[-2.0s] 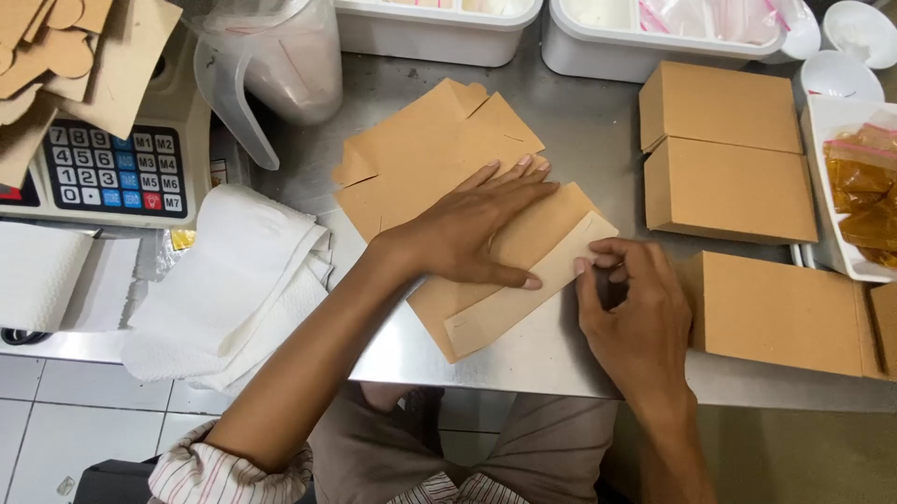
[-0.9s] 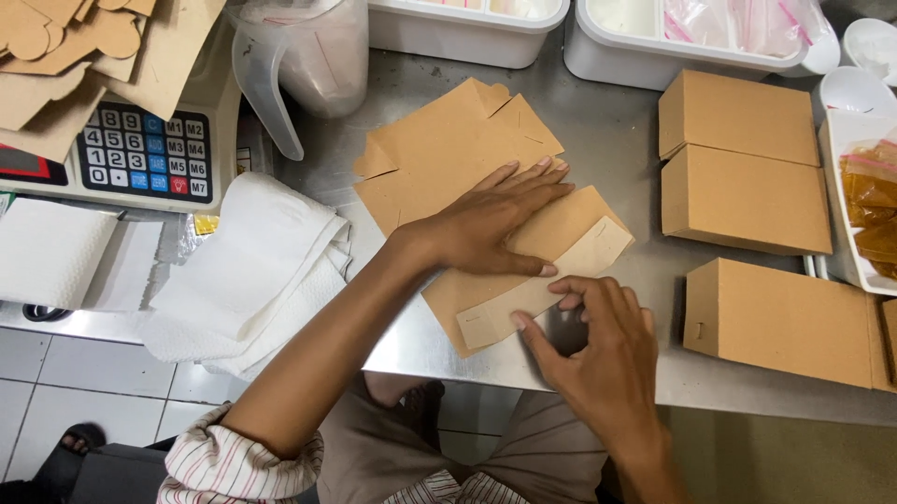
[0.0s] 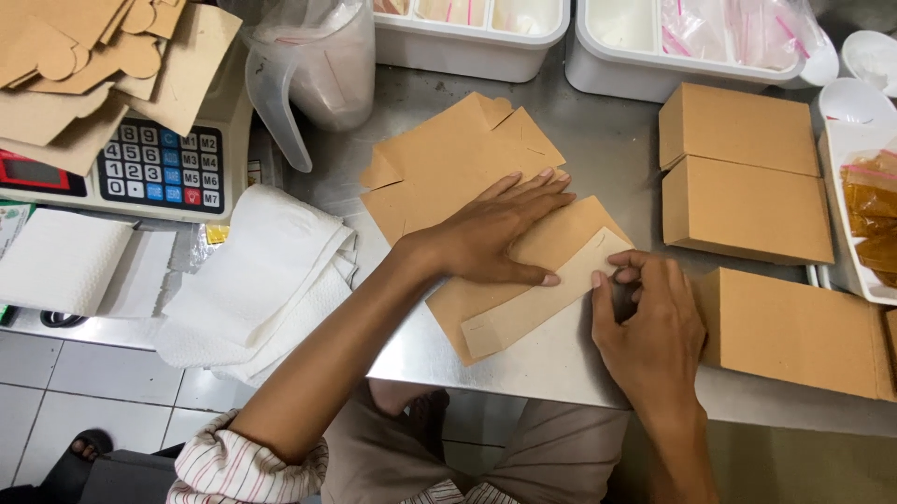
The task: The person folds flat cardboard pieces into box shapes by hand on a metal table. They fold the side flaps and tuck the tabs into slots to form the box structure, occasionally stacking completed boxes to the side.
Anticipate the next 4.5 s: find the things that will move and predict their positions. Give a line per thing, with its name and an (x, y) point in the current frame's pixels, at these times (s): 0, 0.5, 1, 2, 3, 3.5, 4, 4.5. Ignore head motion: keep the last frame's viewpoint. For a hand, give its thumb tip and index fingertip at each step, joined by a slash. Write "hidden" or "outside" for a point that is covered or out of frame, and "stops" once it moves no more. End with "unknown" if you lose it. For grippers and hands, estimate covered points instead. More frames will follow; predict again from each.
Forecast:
flat brown die-cut cardboard box blank: (486, 224) (488, 224) (489, 225) (489, 221) (489, 242) (493, 265) (492, 253) (481, 246)
left hand: (555, 287)/(570, 200) (554, 284)/(575, 194) (555, 284)/(575, 195) (544, 274)/(571, 197) (546, 211)/(607, 104) (568, 346)/(574, 269) (567, 348)/(568, 278) (551, 343)/(565, 297)
right hand: (603, 277)/(615, 269) (537, 316)/(565, 290) (543, 317)/(559, 289) (504, 341)/(538, 274) (658, 309)/(639, 303) (607, 315)/(631, 286) (581, 339)/(571, 317) (607, 270)/(627, 240)

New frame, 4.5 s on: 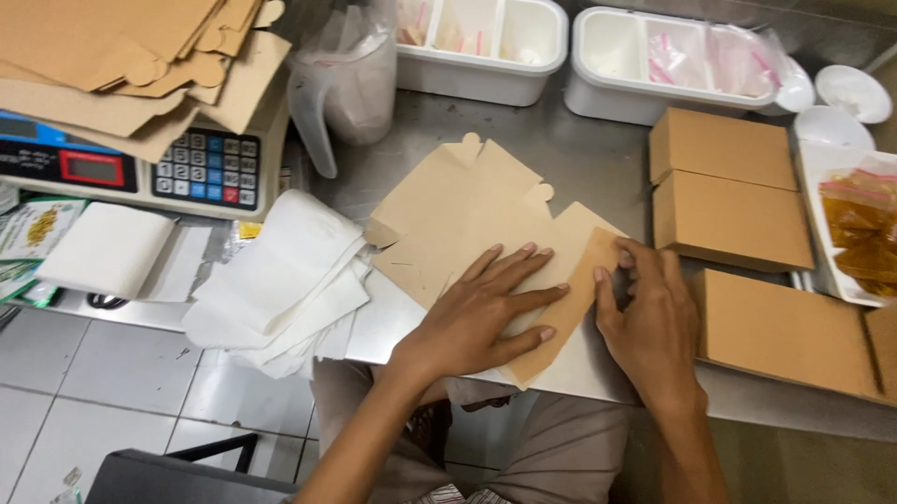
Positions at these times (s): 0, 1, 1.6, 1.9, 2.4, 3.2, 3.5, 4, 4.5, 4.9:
flat brown die-cut cardboard box blank: (488, 249) (491, 259) (491, 256) (492, 256) (490, 258) (533, 237) (538, 230) stops
left hand: (550, 335)/(564, 295) (552, 337)/(564, 299) (547, 336)/(557, 292) (547, 337)/(558, 292) (562, 342)/(566, 294) (526, 371)/(564, 329) (543, 368)/(557, 304) (581, 393)/(578, 319) (580, 387)/(572, 318) (579, 384)/(573, 318)
right hand: (602, 274)/(620, 247) (554, 344)/(592, 271) (574, 313)/(600, 262) (550, 354)/(588, 282) (559, 351)/(597, 286) (626, 332)/(645, 296) (578, 353)/(579, 328) (591, 344)/(599, 320) (593, 309)/(605, 293) (587, 334)/(597, 304)

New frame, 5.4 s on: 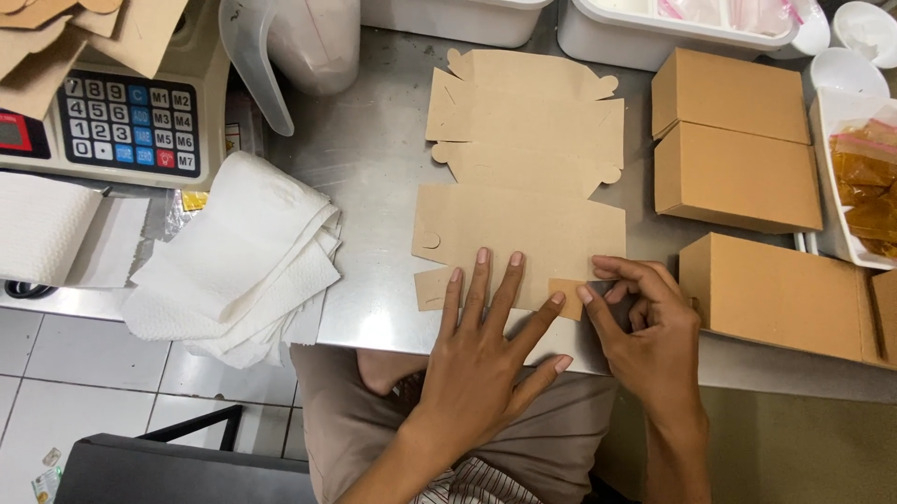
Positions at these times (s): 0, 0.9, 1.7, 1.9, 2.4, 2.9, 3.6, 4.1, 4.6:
left hand: (571, 360)/(567, 288) (526, 369)/(507, 298) (518, 363)/(507, 299) (489, 331)/(502, 286) (487, 284)/(489, 218) (481, 290)/(484, 212) (482, 278)/(481, 206) (492, 312)/(487, 217) (485, 285)/(487, 229)
right hand: (584, 291)/(594, 259) (586, 302)/(572, 278) (537, 291)/(542, 261) (517, 297)/(547, 251) (513, 298)/(544, 250) (514, 296)/(543, 247) (513, 296)/(544, 249) stops

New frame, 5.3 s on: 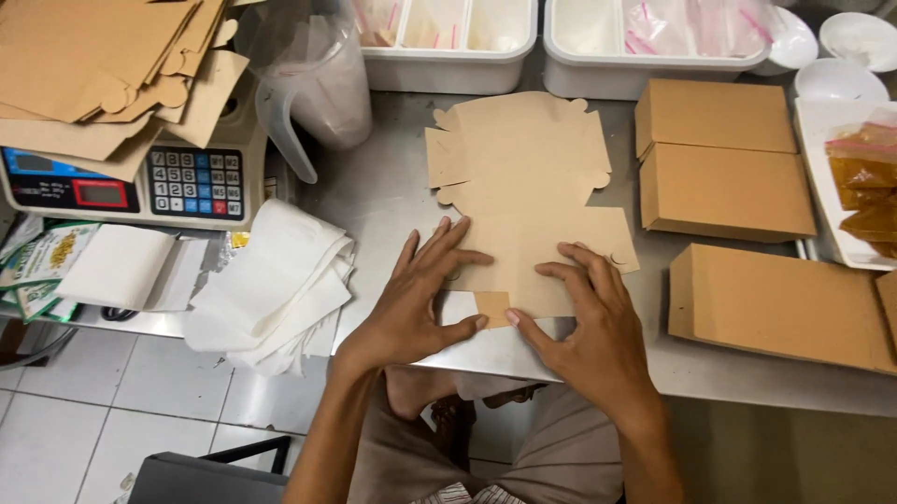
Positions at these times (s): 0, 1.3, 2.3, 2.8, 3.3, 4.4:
flat brown die-cut cardboard box blank: (526, 209) (503, 220) stops
left hand: (486, 323)/(493, 265) (460, 293)/(442, 299) (542, 351)/(528, 285) (508, 319)/(504, 302) (501, 310)/(501, 299) (504, 319)/(500, 303)
right hand: (513, 317)/(538, 270) (596, 299)/(608, 256) (556, 311)/(558, 263) (536, 310)/(539, 259) (535, 293)/(540, 249) (535, 289)/(538, 249)

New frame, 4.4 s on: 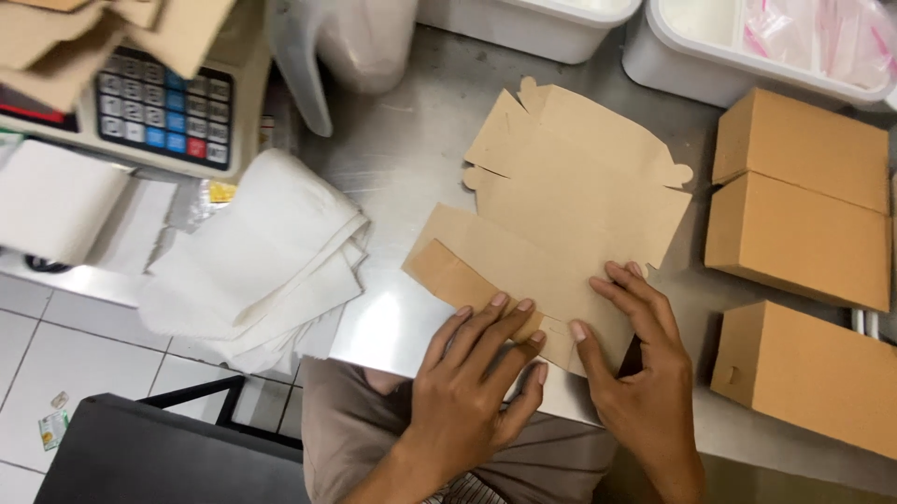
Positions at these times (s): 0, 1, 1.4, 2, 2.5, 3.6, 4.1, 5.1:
flat brown die-cut cardboard box blank: (554, 241) (514, 250) (528, 266) (562, 264) (563, 261) (564, 263) (564, 265) (574, 269)
left hand: (543, 362)/(541, 341) (457, 392)/(442, 347) (503, 431)/(503, 399) (503, 319)/(505, 290) (498, 359)/(512, 319) (505, 357)/(511, 312) (499, 363)/(509, 317) (511, 394)/(520, 341)
right hand: (578, 326)/(591, 279) (616, 337)/(554, 301) (528, 329)/(540, 298) (527, 337)/(550, 293) (528, 336)/(551, 289) (527, 339)/(552, 293) (528, 340)/(552, 294) (594, 343)/(600, 315)

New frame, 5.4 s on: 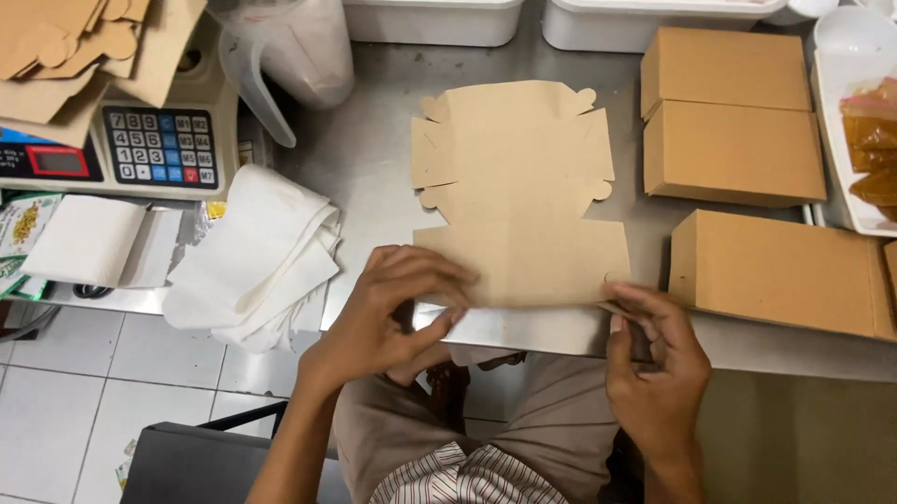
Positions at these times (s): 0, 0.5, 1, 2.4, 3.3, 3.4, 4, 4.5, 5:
flat brown die-cut cardboard box blank: (516, 217) (516, 236) (516, 238) (461, 208) stops
left hand: (459, 315)/(463, 312) (476, 384)/(485, 334) (563, 365)/(584, 308) (490, 286)/(492, 252) stops
right hand: (621, 320)/(620, 291) (611, 394)/(567, 390) (646, 385)/(635, 354) (517, 258)/(521, 207) (519, 273)/(522, 203) (516, 280)/(520, 200) (511, 301)/(524, 194) (525, 245)/(528, 198) (522, 247)/(526, 202)

